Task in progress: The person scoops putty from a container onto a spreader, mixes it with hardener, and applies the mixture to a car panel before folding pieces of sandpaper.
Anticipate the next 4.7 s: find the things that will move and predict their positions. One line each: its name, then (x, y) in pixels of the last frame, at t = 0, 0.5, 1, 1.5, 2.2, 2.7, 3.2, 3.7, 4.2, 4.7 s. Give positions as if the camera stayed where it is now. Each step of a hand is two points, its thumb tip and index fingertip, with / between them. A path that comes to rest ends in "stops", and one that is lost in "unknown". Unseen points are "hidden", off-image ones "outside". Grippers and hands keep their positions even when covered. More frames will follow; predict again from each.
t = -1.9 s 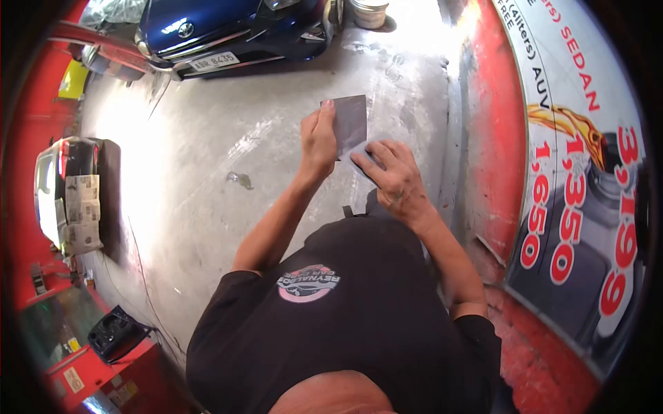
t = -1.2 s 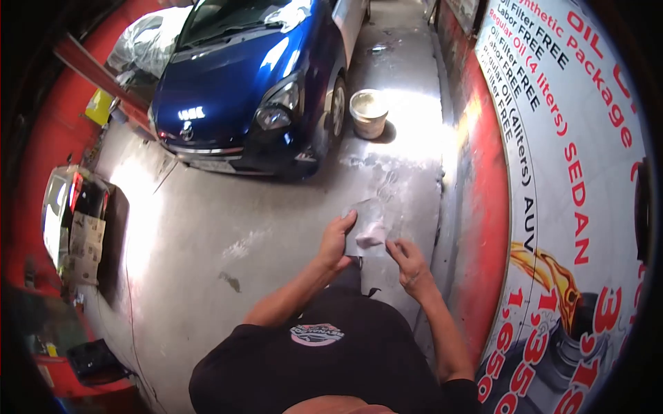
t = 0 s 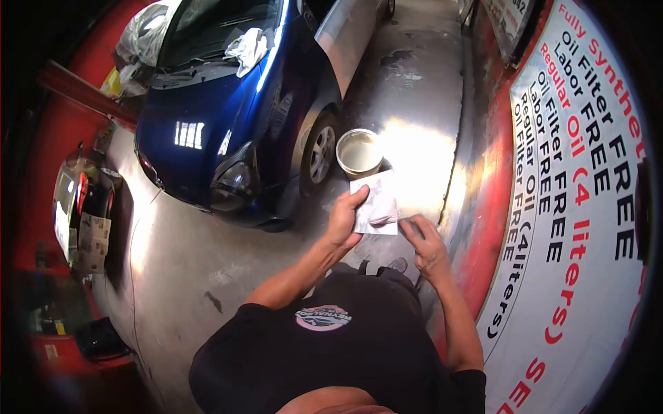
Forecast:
wide metal putty spreader: (374, 204) (407, 143) (399, 86) (394, 52) (406, 53) (403, 53) (397, 63) (403, 53) (385, 47) (396, 49)
metal putty mixing blade: (405, 227) (426, 163) (420, 84) (405, 58) (432, 53) (421, 57) (414, 49) (411, 49) (424, 60) (427, 60)
left hand: (366, 186)/(382, 186) (392, 126)/(400, 143) (393, 73)/(402, 74) (382, 46)/(387, 58) (397, 48)/(402, 46) (388, 46)/(397, 58) (387, 58)/(392, 54) (391, 49)/(399, 60) (371, 42)/(383, 47) (385, 44)/(395, 48)
right hand: (422, 244)/(405, 222) (433, 181)/(417, 159) (430, 100)/(413, 80) (415, 66)/(399, 55) (440, 63)/(427, 51) (430, 66)/(414, 58) (429, 59)/(414, 49) (423, 53)/(407, 44) (434, 69)/(421, 58) (439, 68)/(423, 58)

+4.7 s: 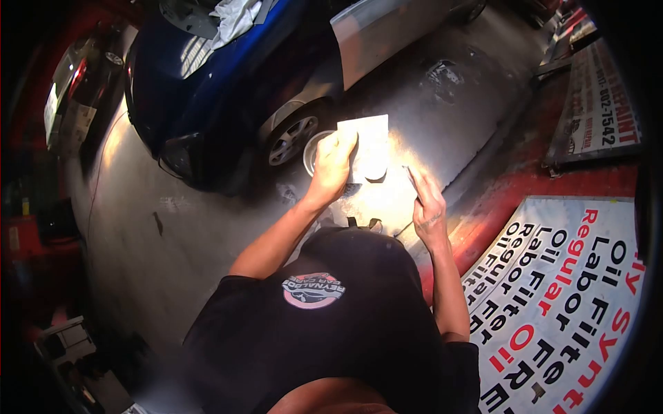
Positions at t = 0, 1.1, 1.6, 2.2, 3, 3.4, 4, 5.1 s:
wide metal putty spreader: (364, 148) (370, 156) (367, 161) (368, 163) (352, 146) (360, 154) (367, 149) (345, 135)
metal putty mixing blade: (409, 178) (403, 191) (398, 194) (403, 189) (401, 174) (401, 190) (397, 187) (353, 163)
left hand: (351, 134)/(366, 144) (357, 140)/(372, 138) (349, 138)/(363, 150) (356, 145)/(372, 140) (335, 130)/(352, 130) (351, 146)/(364, 146) (349, 127)/(360, 144) (332, 115)/(342, 129)
right hand: (418, 197)/(404, 174) (413, 205)/(401, 185) (402, 209)/(388, 191) (412, 203)/(396, 185) (402, 195)/(390, 178) (409, 202)/(394, 182) (400, 204)/(385, 185) (362, 181)/(346, 157)

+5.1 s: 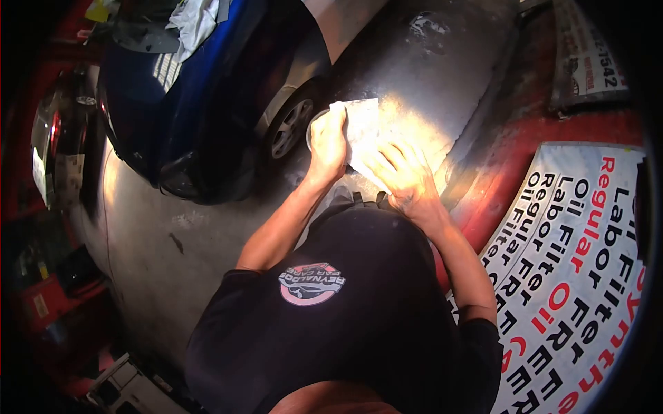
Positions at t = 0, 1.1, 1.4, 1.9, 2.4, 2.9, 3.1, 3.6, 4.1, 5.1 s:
wide metal putty spreader: (359, 126) (432, 74) (448, 68) (384, 65) (377, 49) (377, 49) (378, 48) (379, 50) (379, 49) (388, 62)
metal putty mixing blade: (377, 159) (469, 69) (445, 61) (384, 65) (370, 51) (372, 52) (373, 52) (374, 53) (376, 52) (381, 68)
left hand: (339, 107)/(354, 120) (425, 57)/(428, 65) (441, 57)/(441, 63) (377, 58)/(379, 63) (372, 62)/(371, 67) (372, 59)/(372, 65) (372, 59)/(372, 65) (372, 59)/(372, 65) (373, 57)/(373, 64) (385, 57)/(386, 64)
right hand: (390, 177)/(369, 156) (470, 84)/(464, 76) (452, 69)/(443, 64) (376, 72)/(376, 73) (358, 45)/(356, 51) (365, 36)/(360, 44) (360, 47)/(352, 54) (363, 40)/(358, 46) (361, 38)/(357, 46) (386, 77)/(379, 85)

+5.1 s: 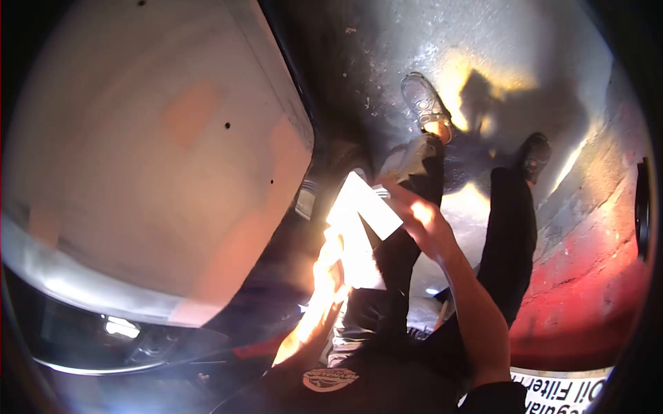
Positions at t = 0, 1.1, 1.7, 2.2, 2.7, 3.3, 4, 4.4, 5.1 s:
wide metal putty spreader: (359, 254) outside outside outside outside outside outside outside outside
metal putty mixing blade: (368, 205) outside outside outside outside outside outside outside outside
left hand: (345, 234)/(366, 223) outside outside outside outside outside outside outside outside
right hand: (392, 221)/(399, 191) outside outside outside outside outside outside outside outside

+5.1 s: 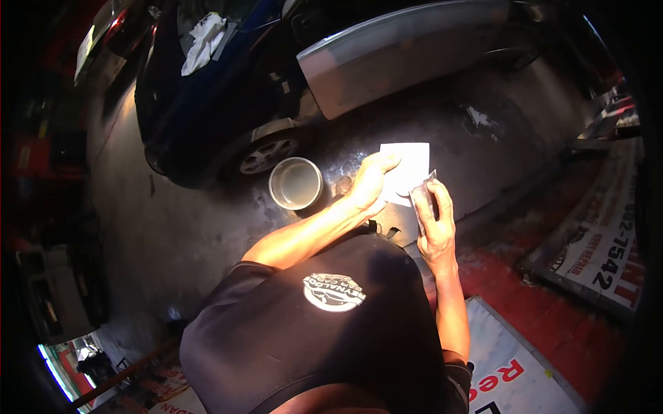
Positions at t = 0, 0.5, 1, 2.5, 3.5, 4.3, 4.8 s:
wide metal putty spreader: (405, 172) (417, 164) (397, 156) (409, 162) (410, 163) (402, 137) (400, 166)
left hand: (398, 157)/(410, 155) (406, 145)/(406, 171) (389, 135)/(402, 145) (392, 135)/(409, 141) (401, 139)/(416, 143) (385, 113)/(399, 127) (393, 147)/(405, 148)
right hand: (425, 218)/(410, 197) (424, 206)/(415, 181) (439, 219)/(435, 194) (437, 217)/(428, 192) (440, 219)/(422, 190) (425, 214)/(415, 194) (434, 210)/(422, 189)

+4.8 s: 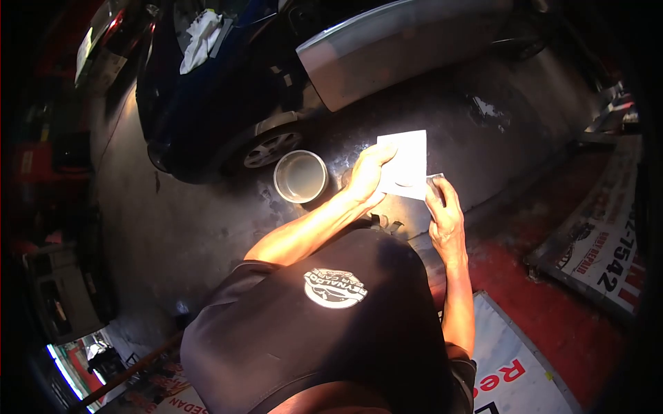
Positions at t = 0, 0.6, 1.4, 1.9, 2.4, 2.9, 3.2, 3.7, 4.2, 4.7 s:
wide metal putty spreader: (402, 164) (404, 153) (417, 167) (401, 129) (414, 155) (411, 152) (406, 138) (418, 159) (402, 148) (405, 167)
metal putty mixing blade: (435, 188) (412, 195) (448, 179) (426, 195) (433, 196) (418, 187) (443, 188) (454, 180) (417, 203) (433, 198)
left hand: (394, 144)/(407, 145) (390, 127)/(390, 150) (409, 139)/(416, 160) (379, 99)/(388, 126) (401, 130)/(417, 140) (398, 124)/(398, 150) (395, 114)/(405, 129) (411, 133)/(420, 149) (385, 120)/(390, 144) (398, 147)/(412, 148)
right hand: (437, 208)/(425, 187) (426, 214)/(409, 190) (455, 198)/(447, 167) (432, 210)/(423, 188) (440, 213)/(429, 185) (416, 206)/(408, 183) (439, 207)/(440, 182) (460, 200)/(455, 168) (430, 220)/(414, 196) (437, 216)/(426, 193)

